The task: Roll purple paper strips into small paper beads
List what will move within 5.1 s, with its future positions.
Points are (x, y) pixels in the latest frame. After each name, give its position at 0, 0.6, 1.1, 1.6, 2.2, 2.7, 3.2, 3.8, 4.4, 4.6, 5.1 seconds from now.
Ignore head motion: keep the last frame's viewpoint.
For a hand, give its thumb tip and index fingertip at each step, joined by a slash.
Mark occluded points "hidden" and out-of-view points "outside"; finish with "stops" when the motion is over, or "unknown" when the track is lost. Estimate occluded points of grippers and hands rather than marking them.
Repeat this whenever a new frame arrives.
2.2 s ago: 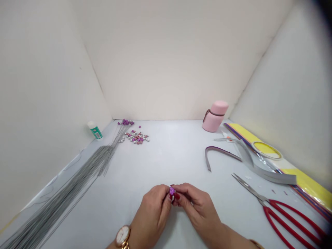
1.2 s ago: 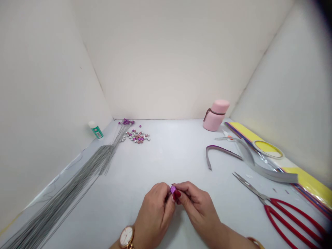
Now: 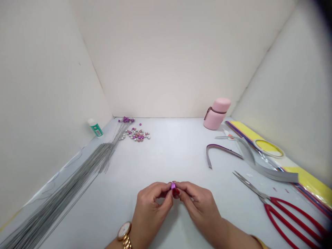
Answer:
right hand: (179, 190)/(170, 189) (177, 188)/(170, 181) (177, 185)/(170, 183) (176, 190)/(170, 192) (175, 188)/(170, 191) (176, 189)/(168, 187) (177, 188)/(168, 182) (176, 185)/(171, 181) (178, 190)/(170, 186) (178, 192)/(171, 191) (178, 190)/(169, 182)

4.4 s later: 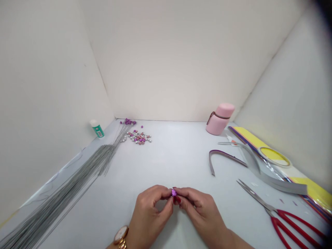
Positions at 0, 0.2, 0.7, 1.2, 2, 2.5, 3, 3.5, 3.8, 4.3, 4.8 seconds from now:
left hand: (171, 198)/(178, 198) (171, 199)/(176, 202) (172, 196)/(177, 195) (174, 199)/(180, 193) (172, 200)/(177, 201) (172, 198)/(178, 199) (172, 195)/(178, 194) (172, 192)/(180, 193) (171, 197)/(178, 190) (171, 199)/(177, 198) (172, 198)/(177, 194)
right hand: (180, 198)/(172, 194) (179, 200)/(172, 199) (179, 198)/(171, 189) (180, 195)/(173, 192) (179, 200)/(172, 201) (180, 198)/(171, 197) (179, 193)/(173, 195) (177, 190)/(173, 196) (177, 191)/(172, 194) (180, 201)/(171, 200) (182, 199)/(172, 195)

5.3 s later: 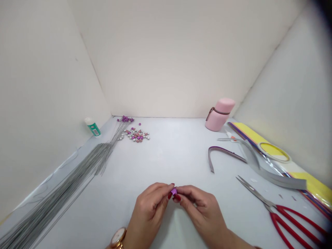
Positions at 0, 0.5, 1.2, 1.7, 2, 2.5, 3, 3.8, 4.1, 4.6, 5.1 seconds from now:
left hand: (168, 196)/(178, 187) (170, 199)/(175, 194) (169, 195)/(177, 191) (170, 198)/(176, 193) (169, 198)/(175, 196) (171, 191)/(176, 198) (169, 193)/(176, 194) (172, 189)/(174, 189) (172, 189)/(174, 188) (170, 198)/(177, 192) (169, 199)/(175, 197)
right hand: (179, 196)/(173, 194) (179, 197)/(172, 196) (179, 195)/(171, 191) (177, 195)/(171, 194) (178, 199)/(171, 197) (176, 189)/(175, 197) (175, 189)/(174, 200) (176, 193)/(169, 190) (175, 193)/(172, 195) (177, 193)/(172, 193) (179, 197)/(171, 192)

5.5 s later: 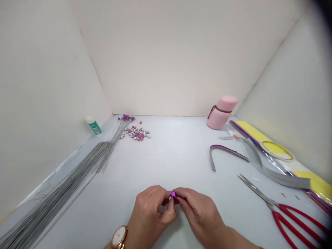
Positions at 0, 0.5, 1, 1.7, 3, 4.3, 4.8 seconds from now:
left hand: (169, 197)/(171, 205) (169, 198)/(172, 206) (171, 196)/(176, 198) (171, 197)/(176, 198) (172, 198)/(177, 196) (170, 196)/(177, 193) (171, 196)/(174, 202)
right hand: (181, 200)/(171, 197) (181, 199)/(170, 198) (181, 195)/(170, 186) (179, 195)/(171, 193) (181, 193)/(176, 190) (182, 193)/(173, 189) (183, 197)/(171, 192)

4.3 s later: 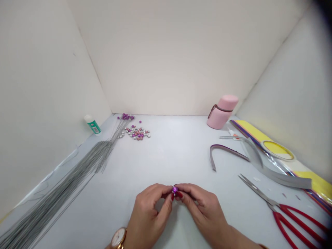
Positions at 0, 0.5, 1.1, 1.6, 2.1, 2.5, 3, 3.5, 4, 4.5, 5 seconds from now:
left hand: (170, 196)/(177, 194) (170, 196)/(174, 202) (169, 194)/(176, 189) (171, 197)/(177, 193) (167, 198)/(169, 204) (168, 197)/(171, 204) (170, 196)/(176, 195) (176, 198)/(178, 200) (175, 199)/(176, 194) stops
right hand: (182, 193)/(173, 189) (183, 197)/(171, 193) (181, 193)/(172, 190) (182, 195)/(173, 191) (180, 200)/(170, 198) (181, 198)/(170, 196) (178, 195)/(170, 192) (176, 190)/(177, 201) (176, 190)/(177, 200) (176, 198)/(169, 195) (178, 199)/(169, 199)

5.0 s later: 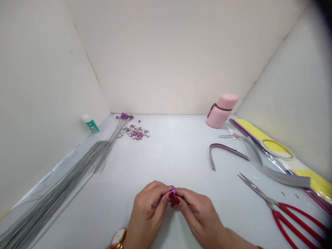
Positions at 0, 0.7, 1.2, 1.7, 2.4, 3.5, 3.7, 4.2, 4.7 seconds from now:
small purple folded paper bead: (174, 192) (175, 190) (174, 189) (173, 191) (174, 190) (169, 189) (169, 190) (153, 179) (141, 170)
left hand: (169, 194)/(178, 193) (170, 195)/(178, 191) (170, 194)/(176, 189) (170, 196)/(174, 197) (169, 194)/(174, 186) (171, 191)/(175, 190) (170, 191)/(174, 192) (139, 167)/(134, 153) (157, 187)/(161, 181)
right hand: (177, 199)/(168, 199) (177, 195)/(167, 196) (176, 189)/(170, 197) (179, 196)/(169, 194) (175, 186)/(171, 196) (178, 189)/(173, 185) (177, 189)/(173, 189) (175, 190)/(173, 193) (175, 190)/(172, 194)

